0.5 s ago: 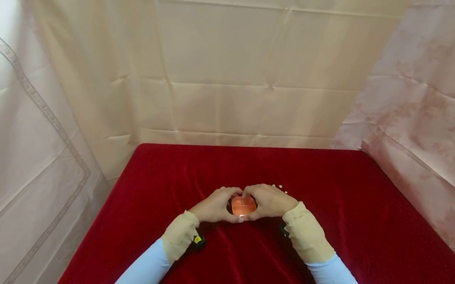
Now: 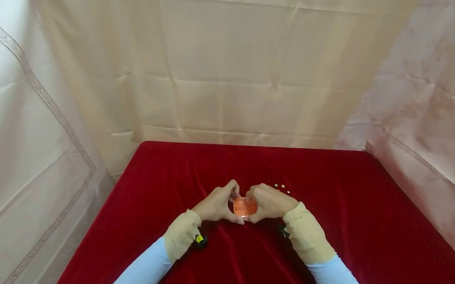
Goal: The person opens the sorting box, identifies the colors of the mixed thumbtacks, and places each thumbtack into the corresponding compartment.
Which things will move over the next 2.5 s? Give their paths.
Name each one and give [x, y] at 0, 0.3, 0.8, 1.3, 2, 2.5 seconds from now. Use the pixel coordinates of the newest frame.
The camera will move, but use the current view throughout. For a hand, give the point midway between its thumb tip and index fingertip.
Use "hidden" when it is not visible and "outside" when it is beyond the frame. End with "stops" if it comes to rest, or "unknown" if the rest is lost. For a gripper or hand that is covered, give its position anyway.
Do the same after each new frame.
orange compartment box with clear lid: [245, 207] [245, 207] [246, 207] [244, 208] [254, 215] hidden
left hand: [241, 209] [241, 210] [240, 210] [243, 208] [242, 212] [255, 258]
right hand: [250, 214] [250, 213] [252, 214] [249, 213] [254, 211] [258, 196]

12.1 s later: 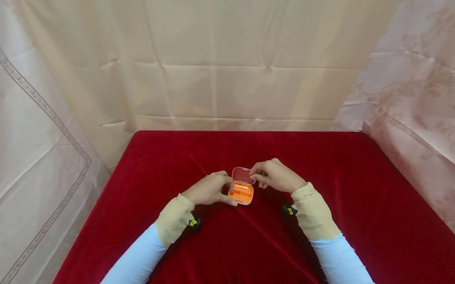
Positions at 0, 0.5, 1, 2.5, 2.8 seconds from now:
right hand: [251, 178] [251, 175] [276, 167] [289, 175] [289, 174]

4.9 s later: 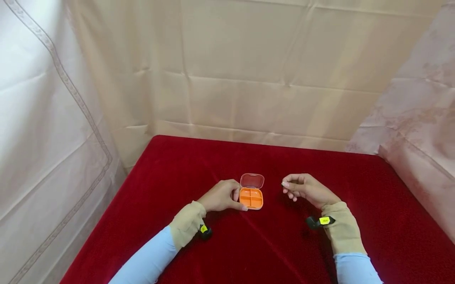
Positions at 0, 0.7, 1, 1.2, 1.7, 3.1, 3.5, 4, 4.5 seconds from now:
pale metallic thumbtack: [283, 184] [280, 184] [280, 184] [279, 185] [279, 186] [274, 189] [272, 190] stops
right hand: [285, 186] [281, 187] [281, 187] [281, 187] [282, 189] [276, 191] stops

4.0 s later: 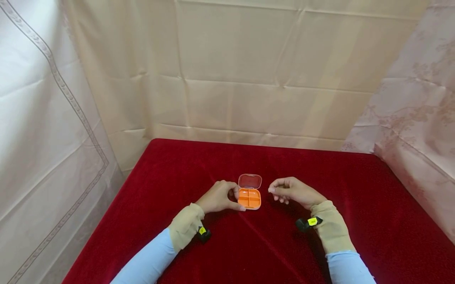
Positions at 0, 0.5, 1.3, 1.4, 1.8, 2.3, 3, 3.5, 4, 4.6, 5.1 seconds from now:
pale metallic thumbtack: [269, 190] [268, 191] [264, 194] [263, 194] [261, 193] [260, 195] [257, 197] [255, 199] [254, 200] [254, 202] [255, 206]
right hand: [271, 191] [270, 192] [265, 195] [265, 195] [264, 194] [261, 196] [258, 198] [257, 199] [256, 199] [259, 199] [294, 177]

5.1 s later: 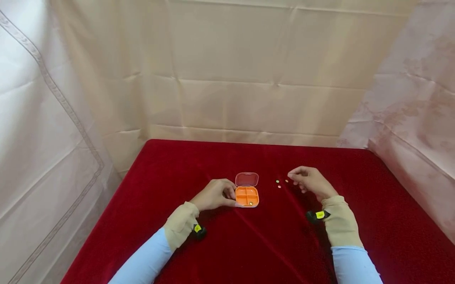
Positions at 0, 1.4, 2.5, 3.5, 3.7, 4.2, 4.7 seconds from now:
right hand: [290, 175] [291, 181] [291, 175] [287, 177] [286, 178] [284, 180] [281, 180]

